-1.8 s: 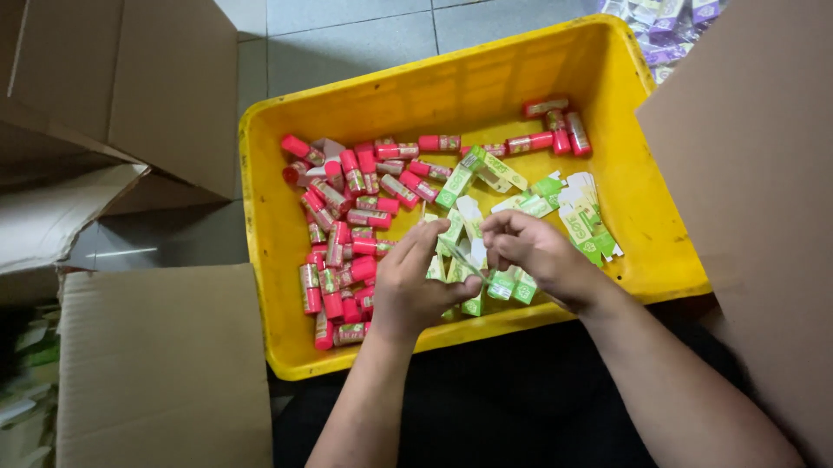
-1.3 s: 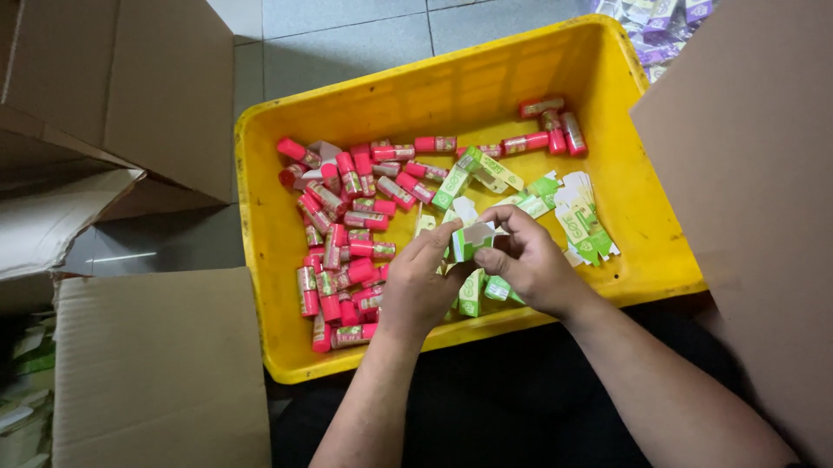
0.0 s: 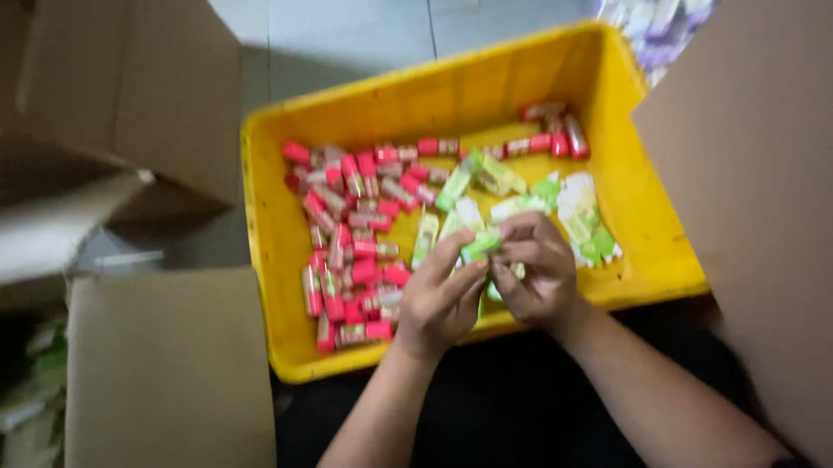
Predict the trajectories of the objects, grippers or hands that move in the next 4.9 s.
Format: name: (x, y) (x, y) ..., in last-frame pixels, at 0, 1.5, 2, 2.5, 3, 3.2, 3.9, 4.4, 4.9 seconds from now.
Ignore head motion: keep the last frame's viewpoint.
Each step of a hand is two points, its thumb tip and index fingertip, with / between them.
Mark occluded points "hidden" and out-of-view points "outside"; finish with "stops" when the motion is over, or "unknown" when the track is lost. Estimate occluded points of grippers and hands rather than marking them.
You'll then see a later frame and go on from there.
green and cream carton: (483, 246) (452, 215) (453, 228) (421, 242) (404, 252) stops
green and cream carton: (526, 203) (526, 203) (526, 203) (526, 203) (508, 211) (438, 243) (454, 248) (470, 239) (447, 250)
left hand: (487, 272)/(489, 263) (466, 259)/(462, 217) (461, 268)/(452, 228) (452, 291)/(436, 267) (452, 267)/(430, 247) (451, 244)/(432, 224) (486, 283)/(474, 239) (502, 281)/(459, 207) (496, 267)/(465, 219)
right hand: (491, 263)/(492, 258) (474, 254)/(499, 249) (477, 275)/(489, 248) (538, 200)/(538, 178) (537, 217)/(528, 201) (510, 217)/(495, 216) (476, 270)/(471, 212) (477, 242)/(461, 228) (492, 232)/(463, 221)

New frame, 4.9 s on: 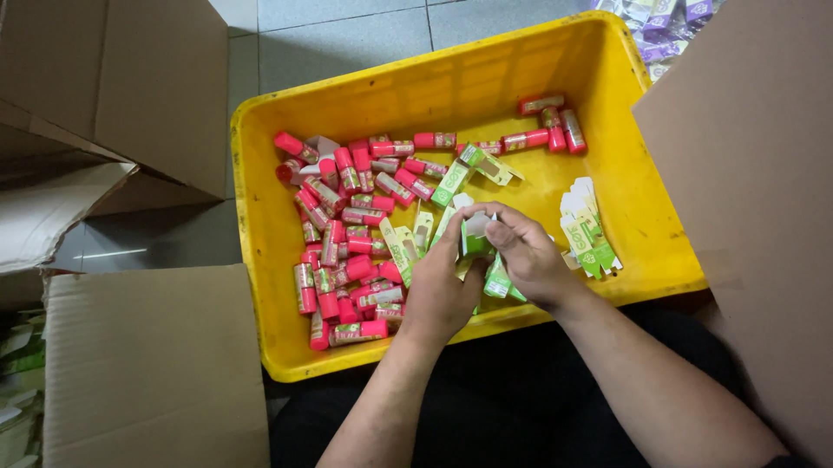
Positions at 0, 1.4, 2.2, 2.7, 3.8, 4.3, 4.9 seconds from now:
green and cream carton: (476, 238) (486, 245) (472, 224) (472, 238) (476, 210) (447, 234) (447, 234)
green and cream carton: hidden hidden hidden hidden (579, 236) (579, 236) (559, 214)
left hand: (492, 260)/(461, 211) (485, 257)/(485, 244) (466, 250)/(462, 219) (471, 272)/(474, 213) (462, 242)/(454, 228) (435, 245)/(430, 227) (426, 260)/(423, 233)
right hand: (491, 224)/(459, 213) (483, 240)/(474, 226) (500, 238)/(494, 220) (486, 280)/(489, 236) (482, 261)/(451, 216) (552, 196)/(553, 172) (559, 225)/(580, 207)

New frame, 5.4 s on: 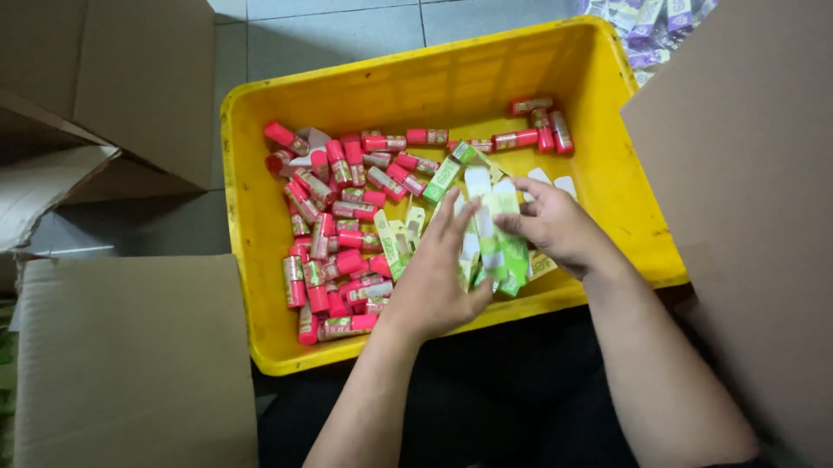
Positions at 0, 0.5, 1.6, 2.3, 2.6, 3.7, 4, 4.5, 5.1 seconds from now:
green and cream carton: (498, 237) (522, 271) (487, 221) (492, 227) (486, 231) (489, 211) (484, 214) (455, 233) (453, 222)
green and cream carton: hidden (566, 199) (566, 199) (566, 199) (566, 199) (566, 199) (566, 199) (542, 203) (491, 222)
left hand: (487, 285)/(477, 199) (490, 290)/(519, 258) (484, 252)/(460, 223) (487, 250)/(478, 228) (486, 252)/(462, 224) (478, 253)/(480, 198) (491, 265)/(472, 225) (446, 264)/(434, 240) (471, 253)/(475, 202)
right hand: (496, 219)/(503, 184) (475, 238)/(461, 236) (486, 224)/(486, 213) (492, 228)/(480, 216) (479, 233)/(472, 222) (489, 263)/(484, 205) (474, 265)/(471, 213) (534, 220)/(555, 201) (498, 216)/(509, 191)

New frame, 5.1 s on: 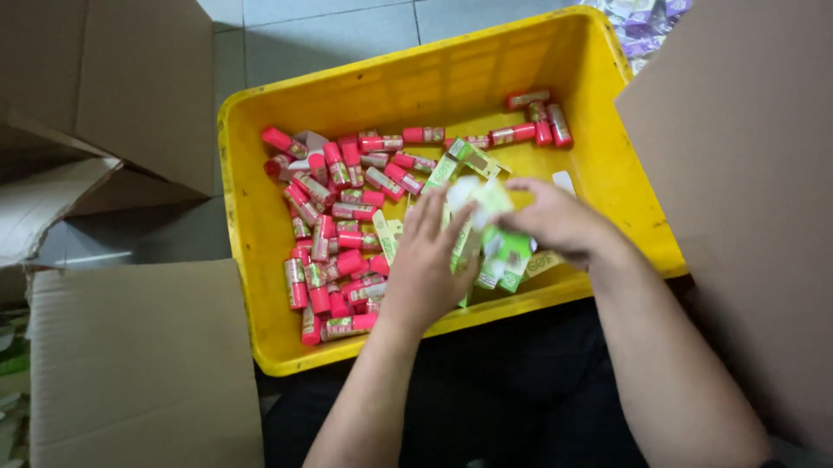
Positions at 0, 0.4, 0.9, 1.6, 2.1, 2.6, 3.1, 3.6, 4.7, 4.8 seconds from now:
green and cream carton: (492, 221) (497, 252) (476, 232) (475, 239) (477, 240) (455, 232) (470, 244) (458, 231) (482, 206) (482, 206)
green and cream carton: hidden hidden (577, 205) (577, 205) (577, 205) (577, 205) (577, 205) (577, 205) (520, 204) (496, 237)
left hand: (471, 253)/(472, 202) (473, 275)/(477, 229) (472, 253)/(465, 210) (475, 252)/(477, 235) (475, 263)/(462, 229) (458, 256)/(454, 194) (483, 267)/(482, 215) (471, 274)/(451, 236) (455, 253)/(455, 207) (470, 258)/(464, 208)
right hand: (499, 215)/(511, 189) (506, 225)/(489, 216) (477, 226)/(479, 208) (489, 234)/(475, 224) (493, 232)/(475, 218) (476, 259)/(489, 239) (487, 256)/(477, 221) (454, 278)/(448, 244) (502, 185)/(510, 183) (488, 201)/(501, 181)

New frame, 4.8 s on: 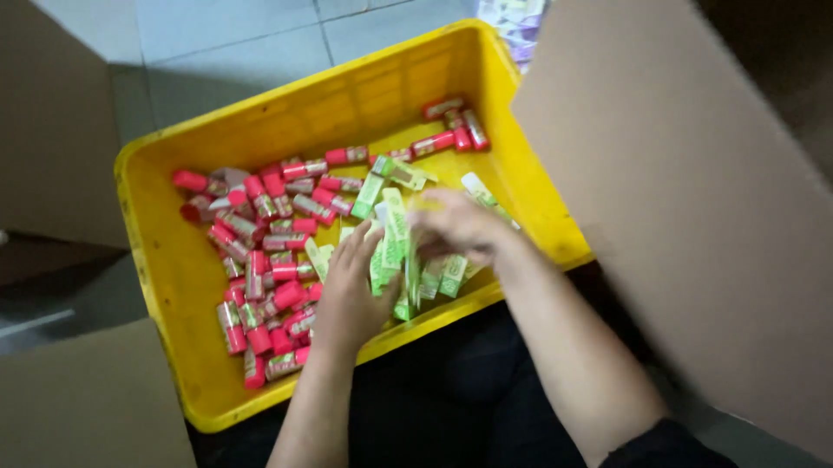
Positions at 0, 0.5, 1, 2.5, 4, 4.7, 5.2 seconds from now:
green and cream carton: (413, 254) (419, 275) (363, 254) (367, 257) (376, 262) (376, 255) (399, 181)
left hand: (398, 276)/(381, 229) (403, 293)/(412, 255) (388, 264)/(360, 240) (378, 272)/(356, 248) (386, 290)/(371, 234) (397, 284)/(376, 243) (393, 275)/(354, 225)
right hand: (408, 217)/(424, 194) (403, 256)/(391, 226) (381, 251)/(372, 226) (385, 258)/(374, 241) (405, 289)/(385, 238) (401, 280)/(375, 230) (429, 225)/(415, 196)

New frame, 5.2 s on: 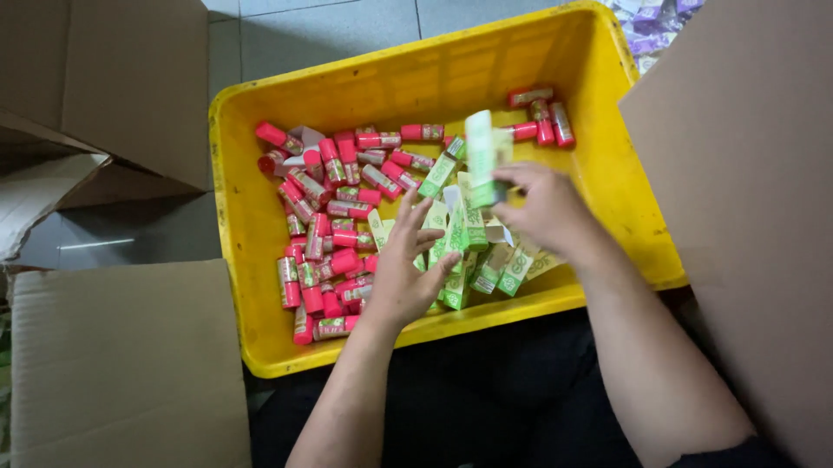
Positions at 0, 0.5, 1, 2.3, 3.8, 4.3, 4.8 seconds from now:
green and cream carton: (480, 160) (519, 175) stops
green and cream carton: (557, 206) (557, 206) (544, 204) (415, 235) (435, 243) (427, 248) (434, 228)
left hand: (459, 256)/(428, 198) (435, 242)/(434, 216) (435, 240)/(435, 216) (468, 257)/(444, 207) (467, 249)/(453, 216) (469, 249)/(460, 233) (454, 241)/(447, 233)
right hand: (502, 210)/(492, 178) (533, 208)/(563, 192) (557, 220)/(567, 206) (465, 247)/(464, 188) (465, 245)/(464, 226) (470, 227)/(462, 212) (455, 237)/(456, 230)

